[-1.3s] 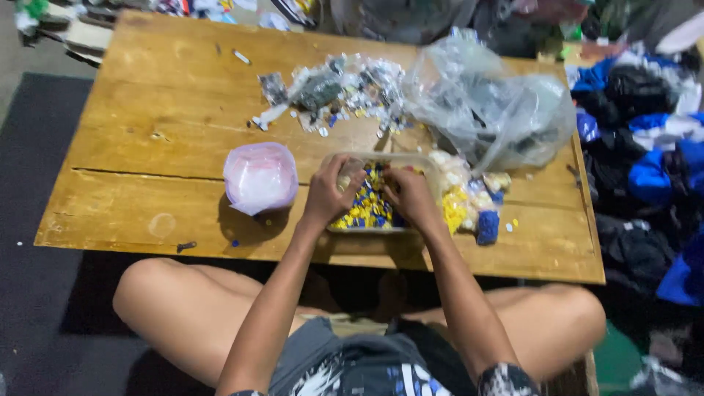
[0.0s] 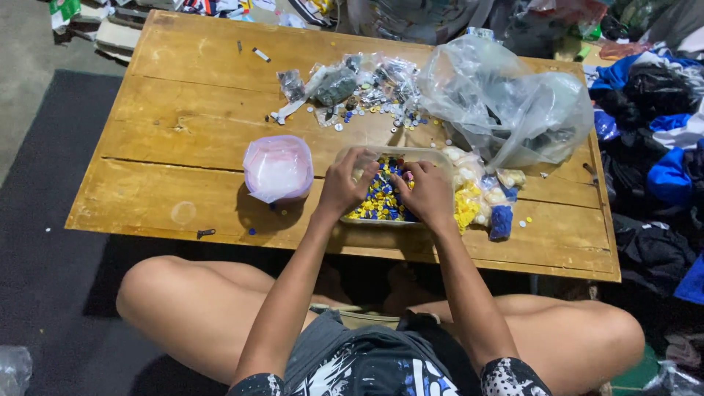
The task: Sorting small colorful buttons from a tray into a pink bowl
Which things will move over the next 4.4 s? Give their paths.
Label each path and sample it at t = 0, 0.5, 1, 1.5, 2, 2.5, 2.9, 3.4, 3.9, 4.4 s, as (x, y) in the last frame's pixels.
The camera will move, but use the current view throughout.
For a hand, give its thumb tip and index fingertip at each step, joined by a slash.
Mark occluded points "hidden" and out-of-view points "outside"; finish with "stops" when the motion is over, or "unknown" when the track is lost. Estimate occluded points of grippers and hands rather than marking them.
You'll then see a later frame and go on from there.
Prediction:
right hand: (393, 177)/(404, 168) (379, 205)/(380, 183) (409, 173)/(409, 151) (411, 177)/(407, 165) (421, 169)/(411, 156) (421, 178)/(408, 162) (419, 174)/(411, 162) (414, 183)/(409, 175) (390, 201)/(378, 182) (408, 177)/(397, 167)

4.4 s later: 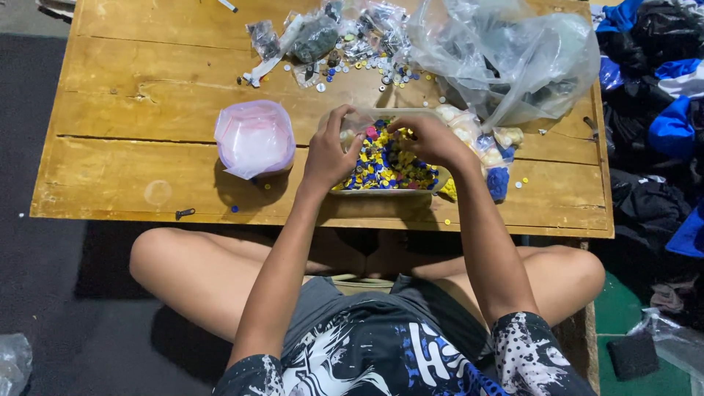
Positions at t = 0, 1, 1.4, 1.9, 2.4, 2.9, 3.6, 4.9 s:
small clear plastic cup: (351, 131) (358, 135) (366, 145) (360, 136) (359, 136) (354, 133) (346, 129) (324, 121)
left hand: (363, 138)/(354, 108) (375, 145)/(362, 116) (381, 155)/(370, 135) (379, 146)/(365, 124) (376, 143)/(360, 121) (369, 134)/(356, 120) (359, 124)/(350, 111) (330, 118)/(327, 109)
right hand: (398, 141)/(386, 131) (412, 156)/(408, 158) (397, 139)/(391, 133) (394, 143)/(406, 132) (391, 176)/(380, 168) (423, 139)/(413, 131) (398, 160)/(387, 155) (365, 168)/(363, 162)

